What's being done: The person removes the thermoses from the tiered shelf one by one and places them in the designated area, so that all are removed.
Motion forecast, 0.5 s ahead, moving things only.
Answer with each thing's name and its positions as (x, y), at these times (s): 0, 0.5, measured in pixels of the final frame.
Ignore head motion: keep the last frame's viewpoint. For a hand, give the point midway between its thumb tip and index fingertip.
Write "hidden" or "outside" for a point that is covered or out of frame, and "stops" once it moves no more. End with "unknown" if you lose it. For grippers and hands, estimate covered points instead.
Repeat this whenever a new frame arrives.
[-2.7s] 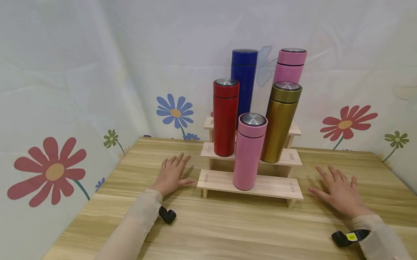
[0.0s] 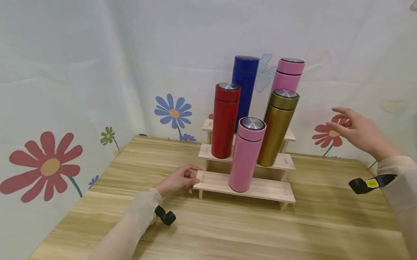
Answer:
right hand: (321, 117) (320, 82)

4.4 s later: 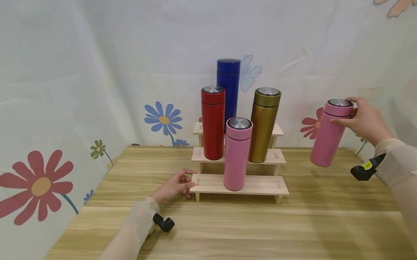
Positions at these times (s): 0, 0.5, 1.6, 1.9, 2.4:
pink thermos: (330, 134) (330, 146) (333, 149) stops
right hand: (331, 108) (331, 123) (344, 120) (350, 104) (342, 68)

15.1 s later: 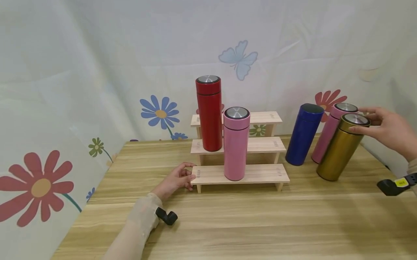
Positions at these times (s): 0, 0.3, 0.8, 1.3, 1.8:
right hand: (347, 117) (348, 117) (348, 115) (352, 93) (344, 65)

